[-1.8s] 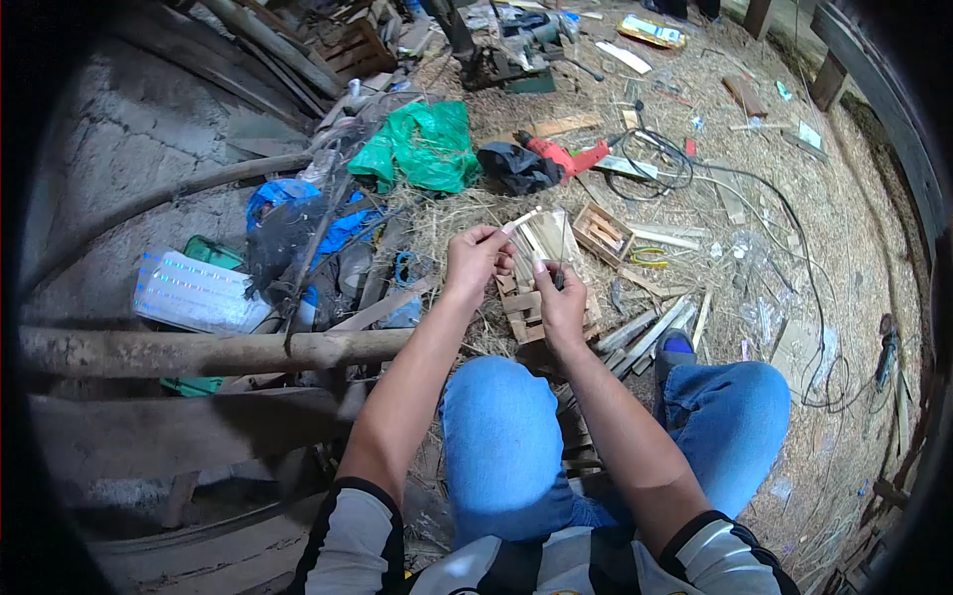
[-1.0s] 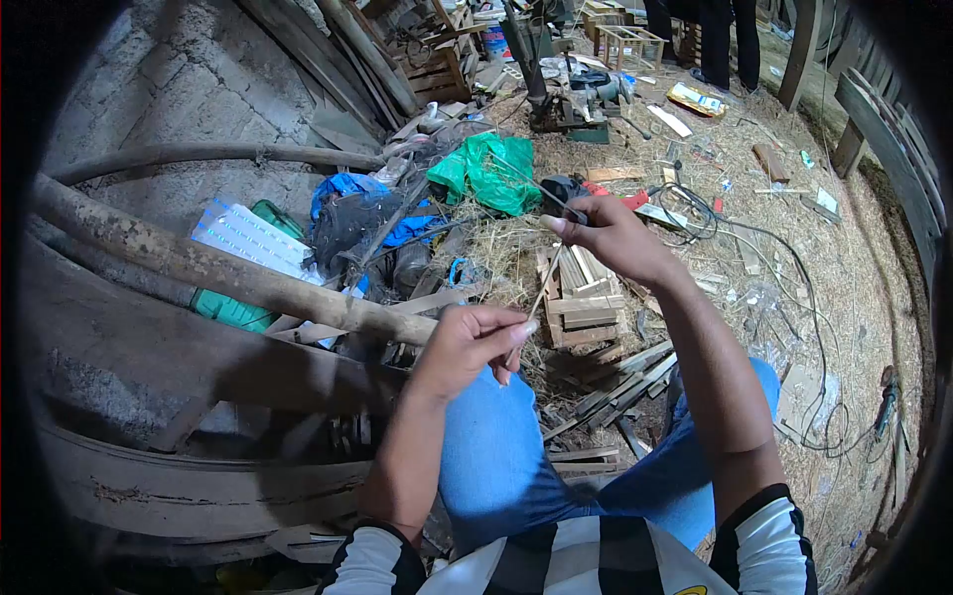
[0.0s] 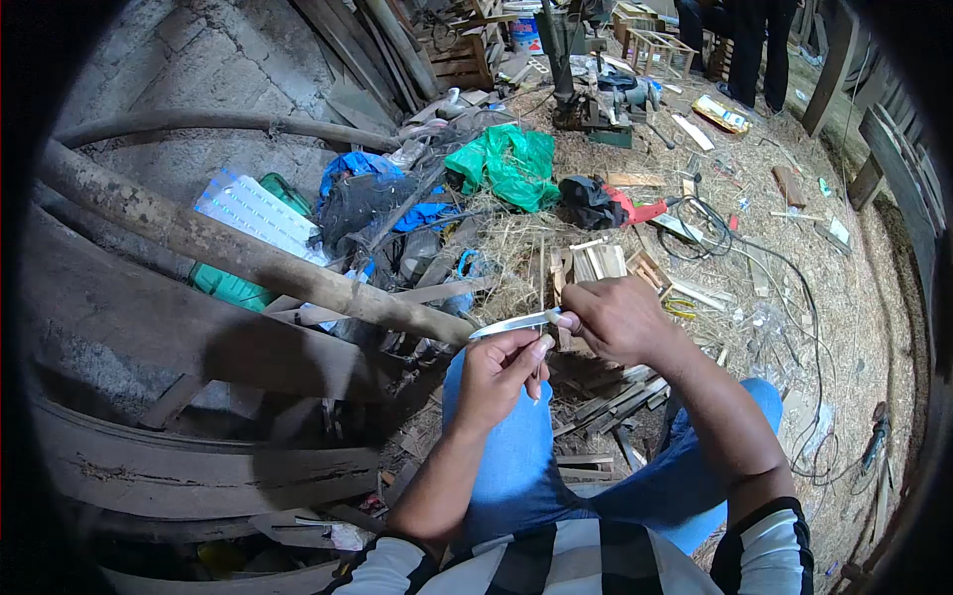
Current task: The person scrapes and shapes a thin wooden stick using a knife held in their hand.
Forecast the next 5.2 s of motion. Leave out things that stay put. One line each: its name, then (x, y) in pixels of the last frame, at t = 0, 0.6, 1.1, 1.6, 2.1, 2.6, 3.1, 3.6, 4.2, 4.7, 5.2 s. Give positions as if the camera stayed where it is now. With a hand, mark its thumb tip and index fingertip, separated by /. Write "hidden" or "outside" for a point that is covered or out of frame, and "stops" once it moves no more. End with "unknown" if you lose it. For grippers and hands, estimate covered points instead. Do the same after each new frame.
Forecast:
thin wooden stick: (541, 320) (546, 338) (556, 334) (544, 318) (542, 321) (542, 328) (546, 320) (537, 322) (546, 325) (551, 319) (545, 331)
knife with dark handle: (545, 317) (575, 262) (567, 272) (545, 324) (553, 314) (579, 280) (542, 333) (571, 293) (598, 261) (549, 325) (613, 239)
left hand: (541, 345)/(550, 343) (546, 354)/(552, 357) (557, 340)/(571, 353) (545, 333)/(564, 343) (542, 336)/(559, 345) (543, 345)/(559, 354) (547, 342)/(560, 347) (536, 337)/(552, 347) (544, 337)/(556, 349) (547, 342)/(560, 346) (545, 345)/(557, 356)
right hand: (561, 323)/(581, 308) (584, 270)/(591, 283) (572, 284)/(587, 294) (565, 327)/(585, 317) (576, 313)/(591, 304) (590, 286)/(608, 284) (561, 338)/(578, 325) (584, 297)/(603, 293) (604, 268)/(618, 269) (564, 327)/(583, 319) (627, 247)/(641, 254)

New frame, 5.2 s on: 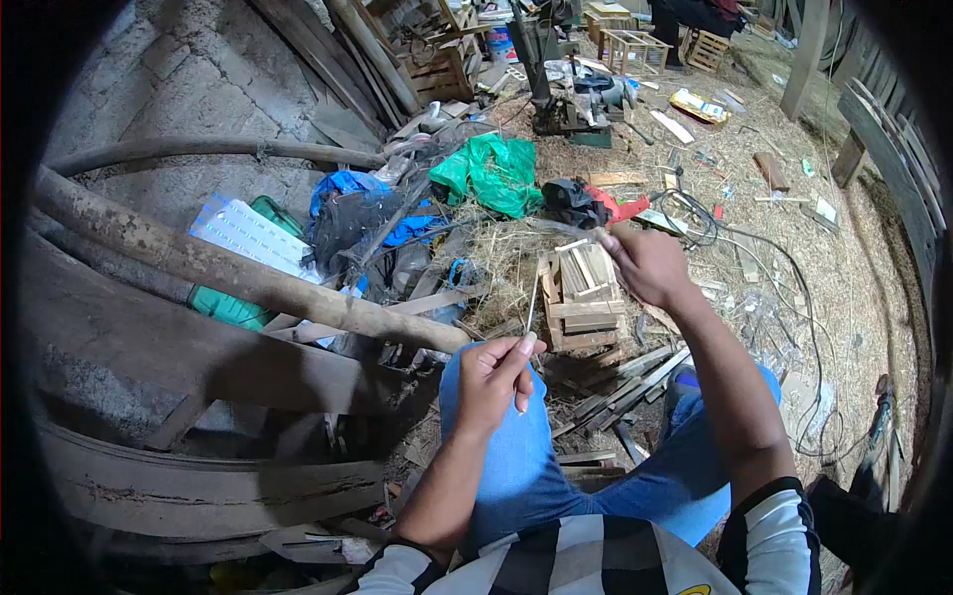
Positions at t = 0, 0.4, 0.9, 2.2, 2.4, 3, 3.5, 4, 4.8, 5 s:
thin wooden stick: (529, 327) (525, 319) (530, 322) (526, 331) (530, 327) (530, 321) (530, 327) (527, 327) (554, 333) (532, 323)
knife with dark handle: (590, 235) (529, 326) (527, 336) (586, 238) (535, 311) (529, 329) (549, 299) (554, 297) (567, 253) (545, 308)
left hand: (529, 340)/(542, 350) (527, 334)/(538, 335) (533, 342)/(541, 339) (527, 343)/(534, 348) (531, 339)/(538, 340) (529, 337)/(544, 340) (530, 341)/(543, 345) (529, 338)/(541, 342) (551, 340)/(568, 355) (532, 332)/(551, 347)
right hand: (603, 241)/(619, 248) (543, 329)/(561, 319) (542, 337)/(560, 324) (595, 253)/(610, 258) (551, 314)/(565, 308) (547, 332)/(563, 324) (562, 302)/(580, 298) (564, 300)/(581, 296) (557, 277)/(564, 289) (560, 303)/(571, 302)

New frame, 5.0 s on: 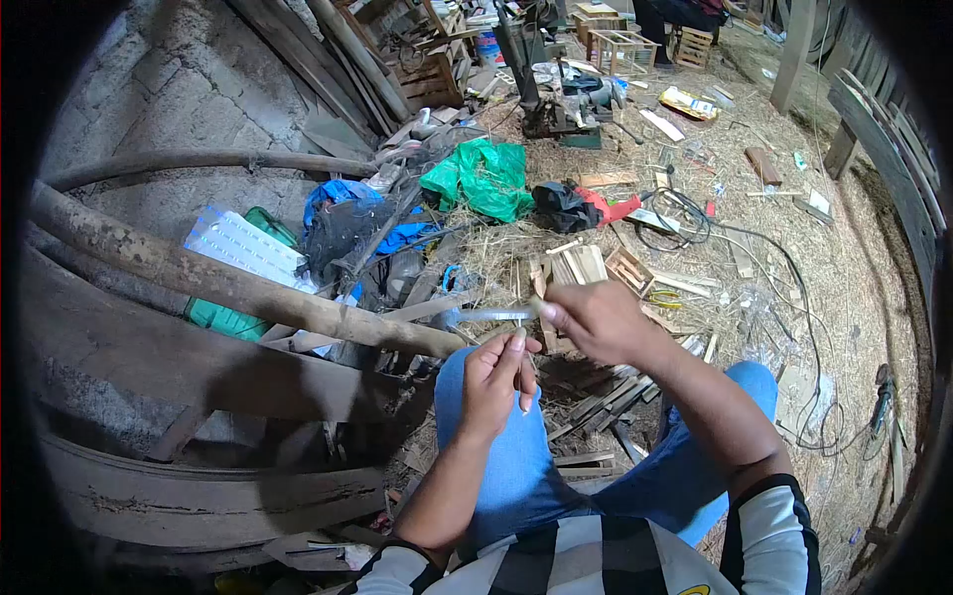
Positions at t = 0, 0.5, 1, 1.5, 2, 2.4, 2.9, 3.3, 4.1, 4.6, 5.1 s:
thin wooden stick: (520, 327) (522, 333) (516, 336) (523, 331) (511, 331) (534, 337) (517, 334) (499, 386) (528, 392) stops
knife with dark handle: (532, 312) (523, 325) (558, 265) (527, 298) (543, 306) (550, 268) (524, 301) (506, 377) (538, 391) stops
left hand: (519, 336)/(539, 351) (519, 345)/(535, 363) (508, 345)/(525, 367) (518, 342)/(537, 361) (504, 340)/(519, 365) (526, 348)/(543, 371) (517, 350)/(536, 357) (494, 391)/(513, 411) (528, 406)/(524, 423) stops
right hand: (545, 306)/(558, 305) (537, 327)/(553, 320) (566, 272)/(579, 273) (535, 310)/(552, 312) (554, 307)/(573, 301) (545, 290)/(556, 298) (537, 309)/(546, 308) (534, 389)/(529, 370) (565, 411)/(547, 391) (570, 405)/(552, 384) (574, 410)/(545, 388)

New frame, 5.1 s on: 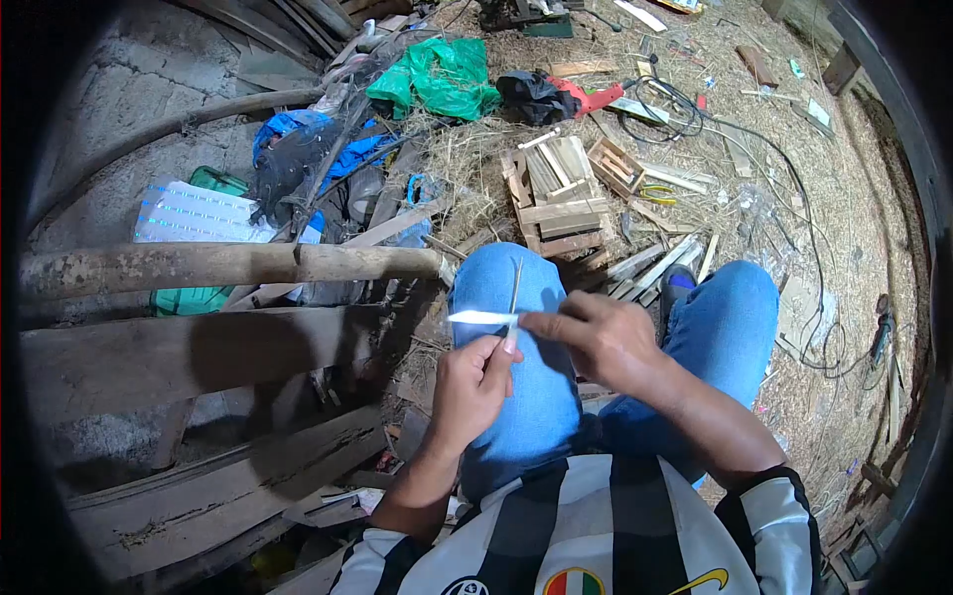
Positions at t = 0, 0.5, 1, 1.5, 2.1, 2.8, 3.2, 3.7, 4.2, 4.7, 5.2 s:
thin wooden stick: (511, 320) (507, 323) (503, 321) (500, 323) (495, 328) (495, 324) (495, 323) (491, 325) stops
knife with dark handle: (520, 320) (520, 313) (509, 321) (514, 302) (510, 296) (506, 310) (499, 324) (497, 318) (494, 306) (517, 274) (503, 296)
left hand: (512, 341)/(518, 362) (508, 344)/(510, 365) (500, 344)/(509, 369) (499, 344)/(508, 372) (491, 340)/(503, 370) (495, 342)/(500, 360) (495, 341)/(501, 362) (485, 339)/(498, 367) (480, 343)/(490, 372) stops
right hand: (570, 343)/(530, 319) (576, 324)/(540, 300) (559, 342)/(519, 317) (565, 325)/(525, 302) (562, 319)/(528, 295) (564, 330)/(518, 306) (559, 335)/(515, 311) (550, 338)/(507, 314) (541, 336)/(507, 314) (560, 308)/(527, 283) (550, 326)/(516, 295)

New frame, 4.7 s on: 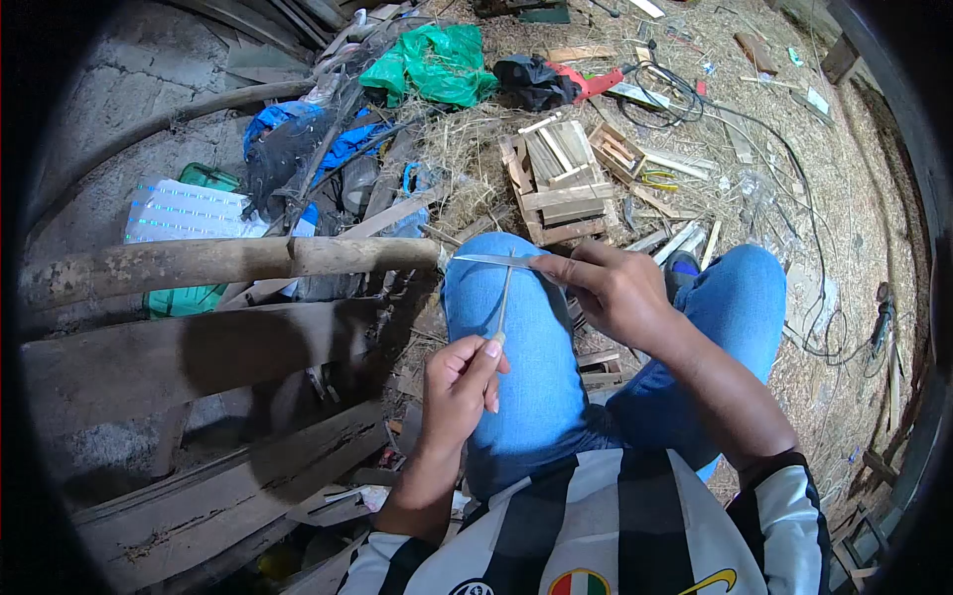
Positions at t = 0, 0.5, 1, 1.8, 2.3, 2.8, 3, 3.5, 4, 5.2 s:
knife with dark handle: (527, 262) (513, 286) (511, 294) (522, 269) (502, 306) (502, 290) (504, 280) (506, 287) (529, 259) (511, 287)
right hand: (572, 297)/(539, 271) (563, 316)/(527, 284) (568, 311)/(526, 286) (567, 301)/(534, 279) (558, 328)/(514, 304) (556, 304)/(522, 279) (556, 304)/(519, 279) (562, 308)/(524, 287) (564, 291)/(532, 269) (571, 295)/(532, 274)

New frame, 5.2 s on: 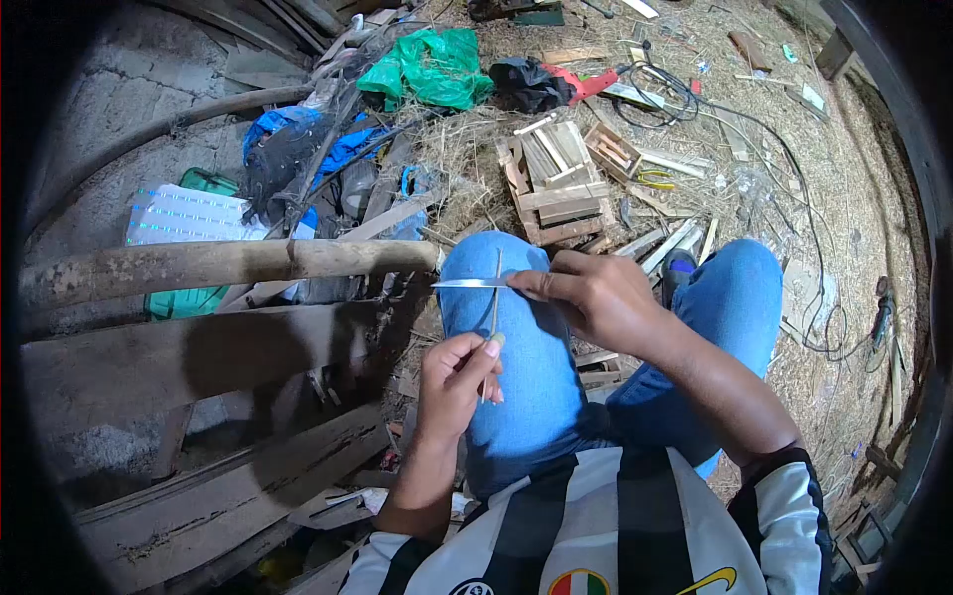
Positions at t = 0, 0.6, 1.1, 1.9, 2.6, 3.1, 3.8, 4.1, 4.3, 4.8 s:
knife with dark handle: (506, 283) (514, 274) (501, 300) (506, 272) (493, 313) (497, 313) (501, 304) (507, 287) (508, 286) (516, 257)
right hand: (566, 290)/(526, 269) (569, 290)/(527, 267) (553, 319)/(511, 297) (555, 293)/(516, 270) (550, 332)/(506, 307) (549, 334)/(510, 309) (550, 323)/(513, 300) (562, 311)/(518, 285) (556, 312)/(517, 285) (559, 284)/(531, 255)

